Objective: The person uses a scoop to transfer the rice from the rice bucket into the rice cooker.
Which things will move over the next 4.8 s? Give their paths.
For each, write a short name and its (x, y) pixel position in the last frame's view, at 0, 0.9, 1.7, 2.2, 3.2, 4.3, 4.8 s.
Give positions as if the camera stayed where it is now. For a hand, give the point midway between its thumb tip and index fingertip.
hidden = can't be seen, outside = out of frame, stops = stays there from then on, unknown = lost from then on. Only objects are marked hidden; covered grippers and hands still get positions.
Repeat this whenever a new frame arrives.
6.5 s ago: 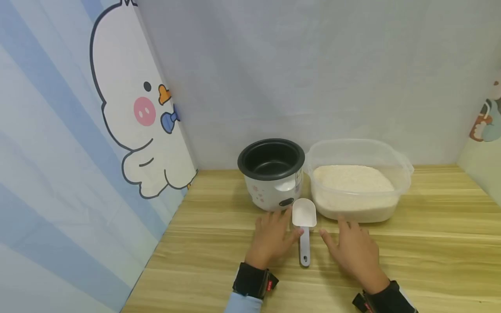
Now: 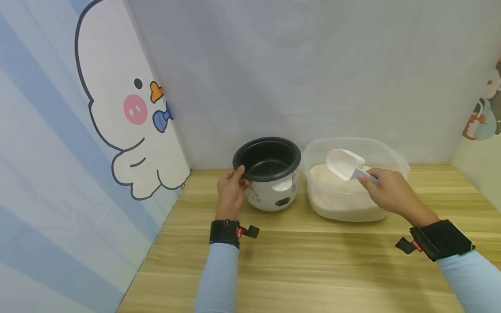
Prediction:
white scoop with pale blue handle: (352, 169) (376, 172) (352, 185) (343, 189) (347, 160) (312, 140) (299, 143)
right hand: (354, 183) (374, 177) (352, 190) (339, 188) (346, 163) (309, 147) (295, 150)

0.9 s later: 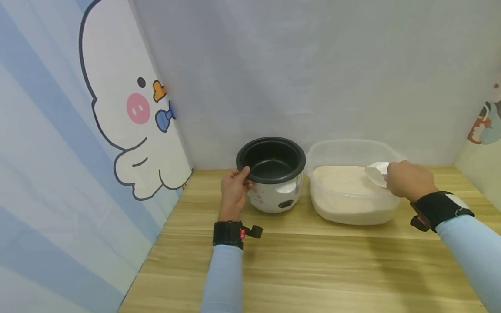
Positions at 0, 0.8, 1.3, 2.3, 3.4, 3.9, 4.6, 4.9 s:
white scoop with pale blue handle: (381, 175) (357, 187) (348, 192) (352, 163) (317, 142) (303, 145) stops
right hand: (378, 180) (356, 193) (343, 190) (351, 165) (314, 148) (299, 151) (294, 152) (295, 149)

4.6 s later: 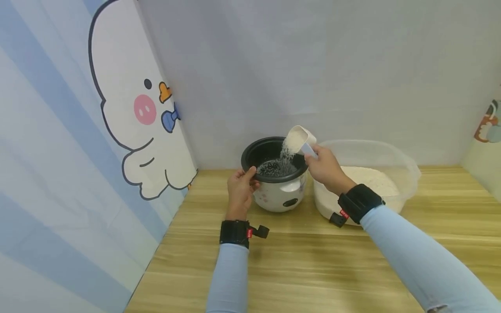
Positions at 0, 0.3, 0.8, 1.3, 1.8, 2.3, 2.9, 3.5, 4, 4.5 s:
white scoop with pale blue handle: (305, 144) (305, 143) (308, 139) (305, 136) (300, 132) (293, 137) (320, 129) (368, 143) (373, 162) (375, 171)
right hand: (299, 151) (300, 149) (303, 146) (302, 146) (298, 147) (296, 152) (319, 145) (363, 160) (373, 174) (376, 179)

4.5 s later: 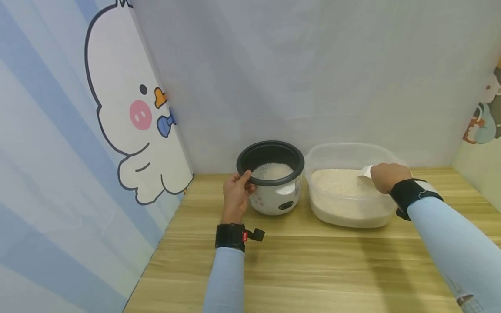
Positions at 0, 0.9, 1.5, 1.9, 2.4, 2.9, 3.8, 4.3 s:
white scoop with pale blue handle: (367, 172) (360, 185) (354, 186) (350, 187) (344, 186) (340, 185) (345, 159) (335, 144)
right hand: (368, 180) (361, 190) unknown

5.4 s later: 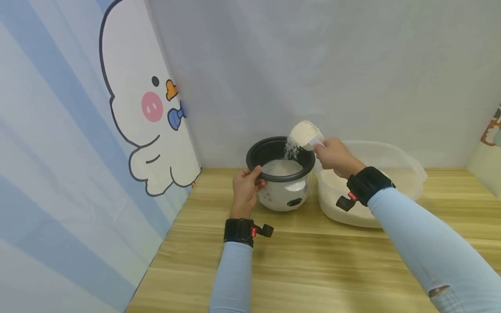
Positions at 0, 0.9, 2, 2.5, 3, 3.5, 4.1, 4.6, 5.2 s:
white scoop with pale blue handle: (312, 139) (312, 129) (314, 126) (311, 129) (305, 133) (299, 145) (345, 141) (359, 154) (359, 181)
right hand: (309, 151) (309, 143) (312, 141) (311, 144) (308, 150) (306, 157) (344, 156) (358, 168) (361, 186)

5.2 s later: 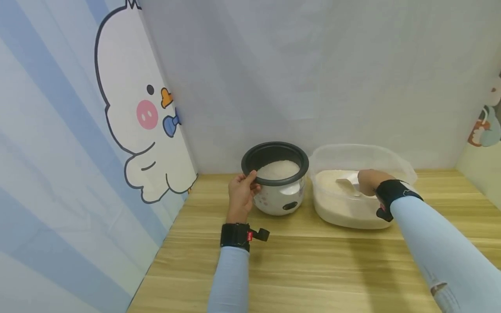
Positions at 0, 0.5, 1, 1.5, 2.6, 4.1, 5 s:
white scoop with pale blue handle: (352, 183) (348, 187) (345, 188) (344, 189) (340, 184) (325, 142) (304, 134)
right hand: (354, 188) (348, 193) (345, 192) (341, 194) (339, 185) (322, 149) (301, 143)

